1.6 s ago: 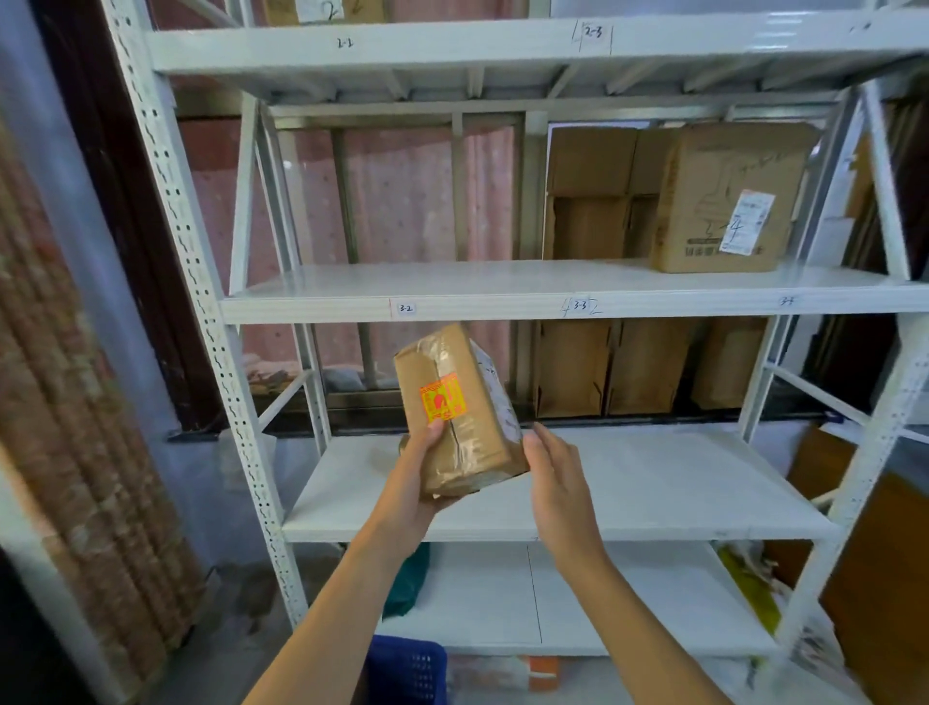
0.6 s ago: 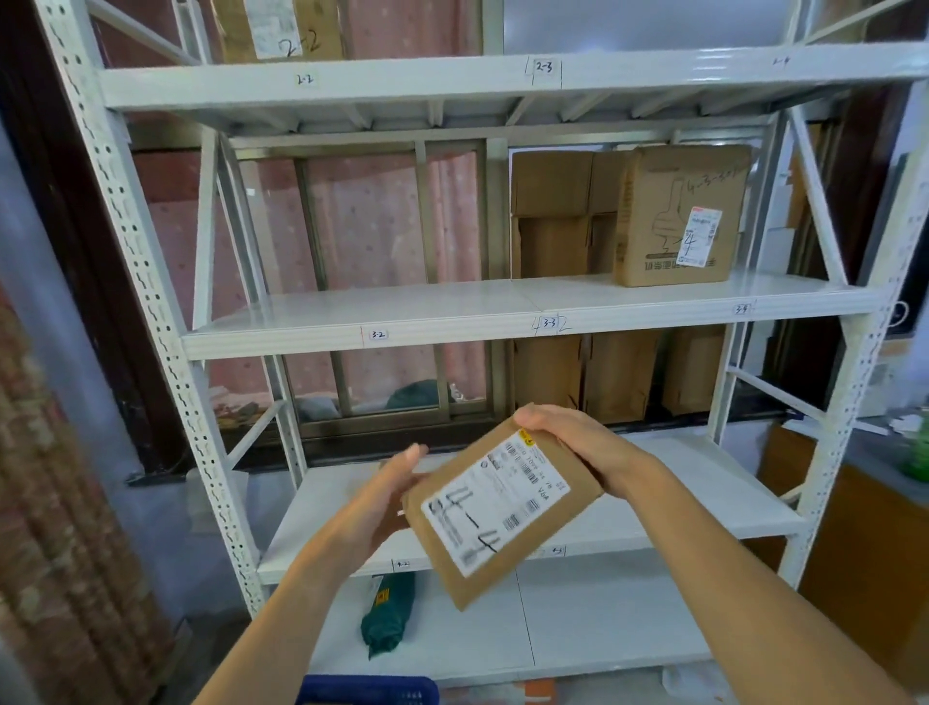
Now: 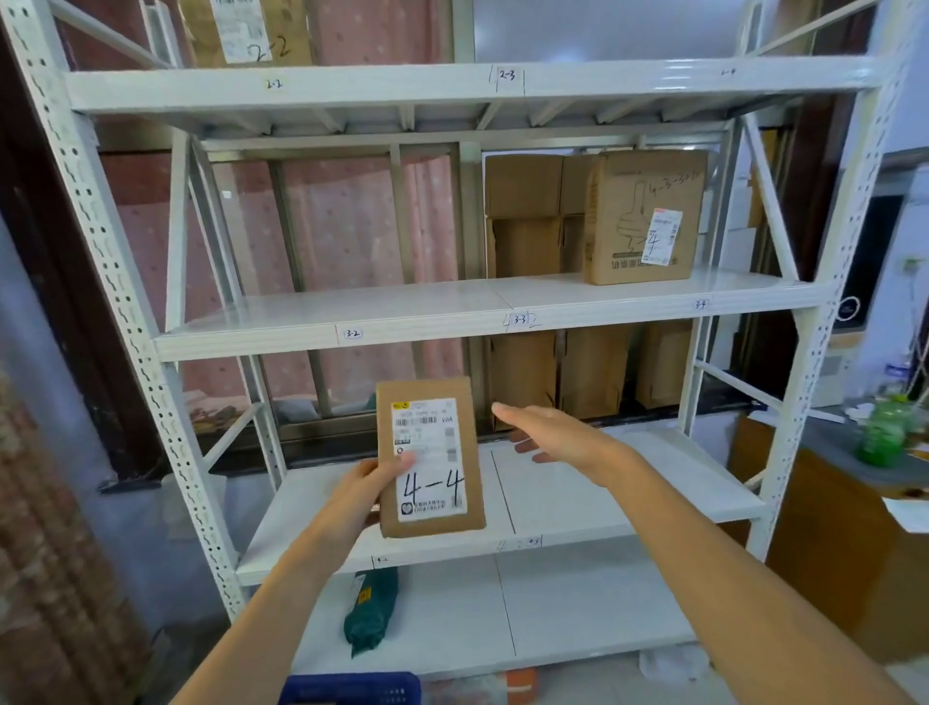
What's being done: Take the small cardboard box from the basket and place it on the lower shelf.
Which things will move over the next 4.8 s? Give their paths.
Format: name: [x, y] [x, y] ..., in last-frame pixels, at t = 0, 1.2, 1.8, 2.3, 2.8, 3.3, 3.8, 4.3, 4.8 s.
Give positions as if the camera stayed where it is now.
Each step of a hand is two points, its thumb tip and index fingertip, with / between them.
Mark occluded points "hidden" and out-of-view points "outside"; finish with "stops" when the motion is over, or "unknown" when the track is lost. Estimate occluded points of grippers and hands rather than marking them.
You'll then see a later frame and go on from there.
small cardboard box marked 4-4: [430, 456] [641, 451] [677, 473] [678, 452] [673, 452] [650, 453] [642, 445] stops
left hand: [419, 457]/[415, 461] [600, 446]/[605, 436] [645, 482]/[658, 476] [658, 470]/[655, 453] [673, 474]/[658, 460] [652, 495]/[636, 470] [640, 483]/[617, 464] [621, 473]/[611, 452] [564, 514]/[549, 497]
right hand: [492, 404]/[497, 423] [673, 474]/[661, 450] [698, 495]/[693, 481] [700, 474]/[692, 466] [688, 479]/[681, 465] [666, 471]/[661, 464] [651, 460]/[659, 467] [675, 460]/[678, 458] [613, 480]/[620, 484]

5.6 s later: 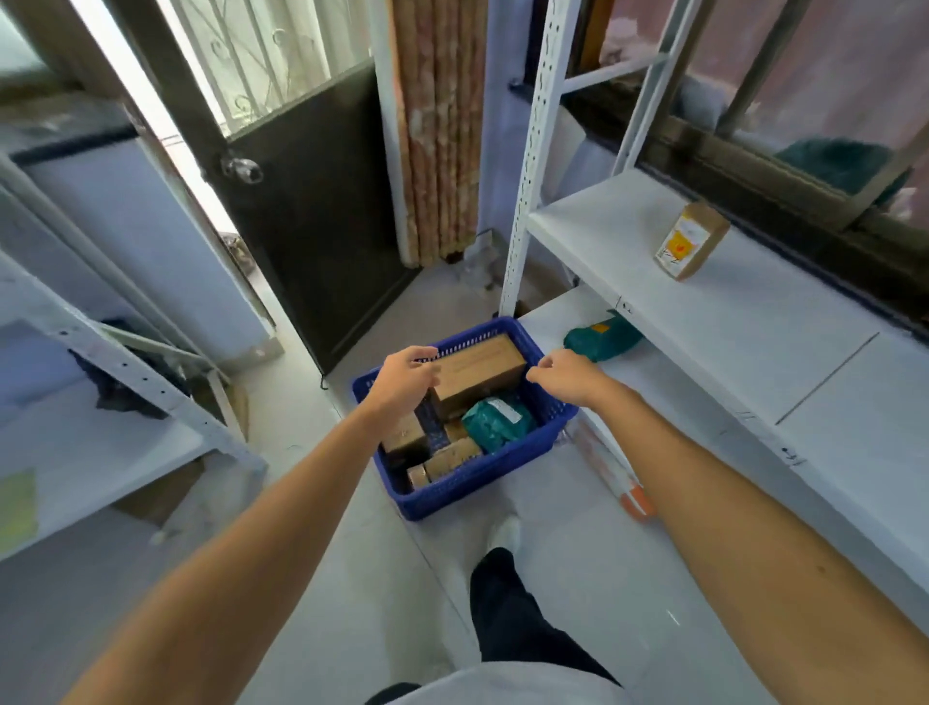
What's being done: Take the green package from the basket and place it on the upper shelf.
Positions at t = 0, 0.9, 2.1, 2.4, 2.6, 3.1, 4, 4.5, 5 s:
green plastic package marked 3-4: [498, 422] [498, 422] [497, 421] [484, 421] [476, 401] [479, 328] [640, 352] [831, 420] [849, 235]
left hand: [439, 366]/[440, 354] [399, 388]/[405, 383] [473, 421]/[471, 423] [467, 408]/[465, 412] [459, 395]/[458, 399] [456, 316]/[453, 332] [553, 253]/[558, 312] [744, 233]/[729, 352] [756, 152]/[760, 167]
right hand: [530, 373]/[547, 386] [461, 391]/[470, 399] [505, 426]/[506, 428] [500, 410]/[500, 413] [498, 388]/[496, 389] [515, 307]/[505, 303] [827, 365]/[788, 345] outside outside

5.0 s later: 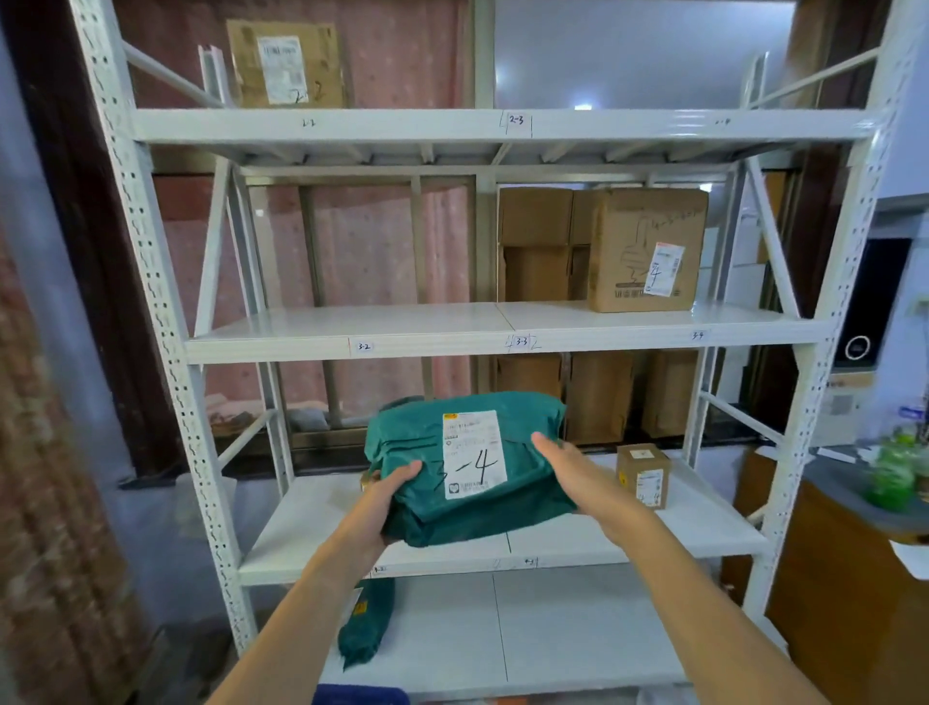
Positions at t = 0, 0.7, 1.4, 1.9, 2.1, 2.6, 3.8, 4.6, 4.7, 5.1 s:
green plastic package marked 3-4: [467, 467] [476, 453] [669, 364] [653, 305] [646, 283] [629, 296] [617, 289] [628, 286] stops
left hand: [426, 467]/[423, 465] [455, 513]/[421, 461] [645, 408]/[600, 377] [612, 304]/[595, 304] [614, 285]/[603, 290] [599, 305]/[589, 307] [585, 308]/[572, 310] [592, 306]/[573, 300] [597, 306]/[574, 299] [543, 313]/[518, 305]
right hand: [533, 431]/[526, 444] [521, 493]/[540, 453] [735, 375]/[733, 363] [703, 330]/[704, 309] [691, 305]/[691, 286] [663, 309]/[668, 320] [656, 305]/[662, 312] [673, 294]/[683, 283] [664, 292]/[673, 277] [579, 314]/[580, 296]

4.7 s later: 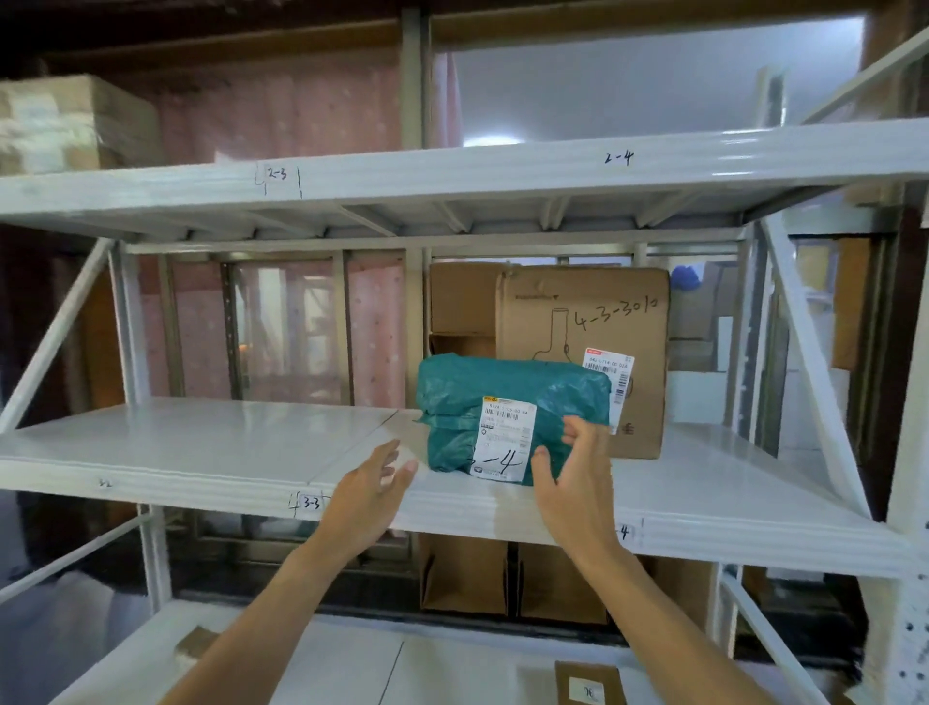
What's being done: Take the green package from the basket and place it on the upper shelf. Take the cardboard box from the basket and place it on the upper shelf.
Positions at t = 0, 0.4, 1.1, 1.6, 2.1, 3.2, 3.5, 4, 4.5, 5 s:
left hand: [414, 461]/[401, 439] [229, 490]/[230, 462] outside outside outside outside outside outside outside outside
right hand: [538, 446]/[560, 420] [326, 489]/[358, 449] outside outside outside outside outside outside outside outside

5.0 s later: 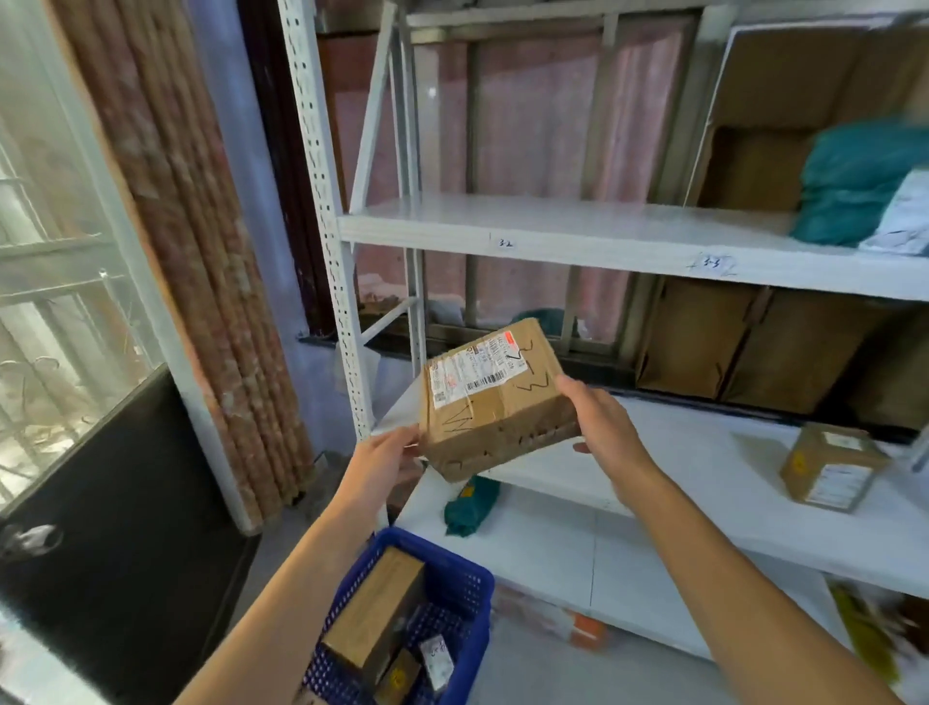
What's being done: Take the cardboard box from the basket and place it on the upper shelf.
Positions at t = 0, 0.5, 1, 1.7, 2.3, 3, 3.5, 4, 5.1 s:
taped cardboard box marked 3-3: [496, 400] [605, 264] [623, 284] [559, 383] [561, 340] [697, 333] [756, 179] [710, 186] [698, 178]
left hand: [418, 428]/[433, 433] [519, 282]/[506, 263] [497, 243]/[533, 290] [510, 342]/[524, 372] [518, 327]/[527, 325] [650, 340]/[642, 325] [721, 215]/[703, 181] [691, 202]/[682, 186] [680, 202]/[668, 208]
right hand: [560, 370]/[557, 392] [699, 285]/[675, 298] [744, 258]/[716, 284] [658, 284]/[627, 334] [582, 356]/[593, 355] [724, 365]/[756, 334] [787, 234]/[834, 179] [725, 207]/[750, 190] [707, 202]/[712, 203]

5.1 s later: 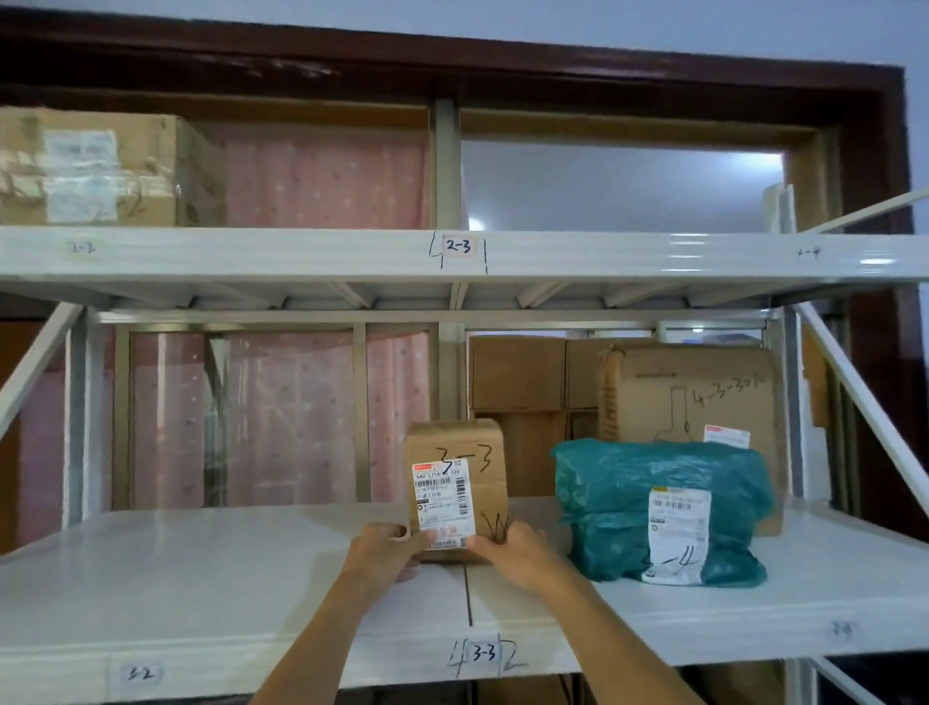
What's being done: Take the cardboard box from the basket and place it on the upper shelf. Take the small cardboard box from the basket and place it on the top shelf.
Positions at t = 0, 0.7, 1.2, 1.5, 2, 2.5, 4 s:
left hand: [436, 537]/[425, 541] [413, 624]/[365, 574] outside unknown
right hand: [467, 538]/[477, 526] [463, 602]/[493, 575] outside outside unknown

